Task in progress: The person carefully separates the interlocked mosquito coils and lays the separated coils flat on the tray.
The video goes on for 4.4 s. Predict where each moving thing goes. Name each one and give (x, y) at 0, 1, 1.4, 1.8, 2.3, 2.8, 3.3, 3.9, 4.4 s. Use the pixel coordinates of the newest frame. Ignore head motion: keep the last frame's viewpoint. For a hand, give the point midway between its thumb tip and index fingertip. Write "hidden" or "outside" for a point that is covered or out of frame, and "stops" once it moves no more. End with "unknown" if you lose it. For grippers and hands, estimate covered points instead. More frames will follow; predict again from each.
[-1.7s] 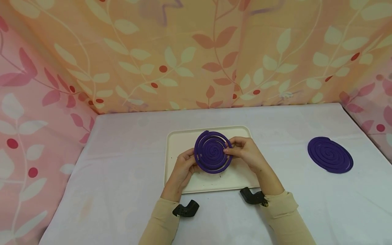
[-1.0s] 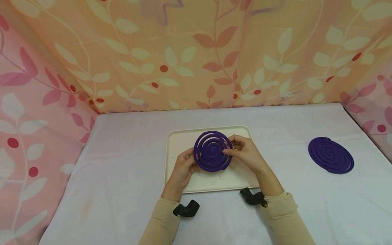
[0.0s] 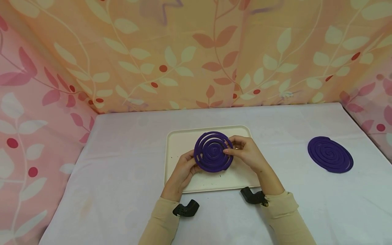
purple mosquito coil: (214, 152) (212, 152) (211, 151) (206, 144) (187, 138) stops
purple mosquito coil: (214, 152) (214, 153) (213, 153) (217, 147) (227, 137) (227, 135) (226, 136) (226, 135) (229, 135)
left hand: (203, 155) (201, 153) (200, 152) (195, 149) (176, 143) (180, 147) (182, 148) (176, 147) (174, 144)
right hand: (223, 149) (225, 151) (224, 150) (228, 145) (237, 137) (238, 138) (240, 137) (242, 137) (245, 135)

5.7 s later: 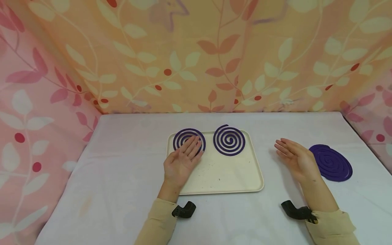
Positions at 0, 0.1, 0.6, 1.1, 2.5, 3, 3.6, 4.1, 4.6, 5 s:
purple mosquito coil: (331, 163) (331, 163) (331, 163) (331, 163) (334, 166) (331, 167) (308, 163) (287, 165) (265, 166) (243, 163)
purple mosquito coil: (331, 163) (331, 163) (331, 163) (331, 163) (334, 166) (331, 167) (308, 163) (287, 165) (265, 166) (243, 163)
left hand: (185, 144) (187, 144) (226, 146) (278, 160) (312, 167) (316, 168) (303, 166) (281, 166) (261, 168) (240, 164)
right hand: (285, 141) (296, 144) (332, 150) (351, 155) (358, 166) (352, 160) (316, 158) (292, 161) (271, 162) (248, 158)

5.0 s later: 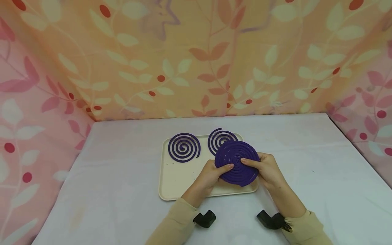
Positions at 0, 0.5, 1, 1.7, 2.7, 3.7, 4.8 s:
purple mosquito coil: (237, 163) (217, 164) (205, 169) (207, 161) stops
purple mosquito coil: (237, 163) (217, 164) (205, 169) (207, 161) stops
left hand: (234, 166) (214, 166) (202, 171) (195, 163) (193, 161) (191, 162) (189, 160)
right hand: (242, 159) (221, 160) (209, 164) (223, 157) stops

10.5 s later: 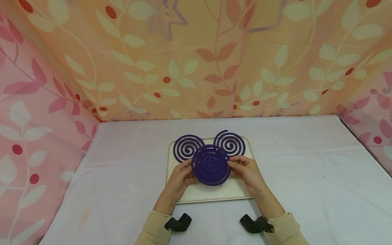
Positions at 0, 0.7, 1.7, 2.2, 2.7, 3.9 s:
purple mosquito coil: (211, 165) (210, 163) (209, 162) (210, 162) (209, 161) (189, 183)
purple mosquito coil: (211, 165) (211, 163) (210, 162) (210, 162) (211, 161) (237, 179)
left hand: (198, 164) (199, 165) (197, 164) (197, 164) (196, 163) (172, 181)
right hand: (228, 163) (228, 163) (227, 162) (228, 162) (229, 161) (253, 174)

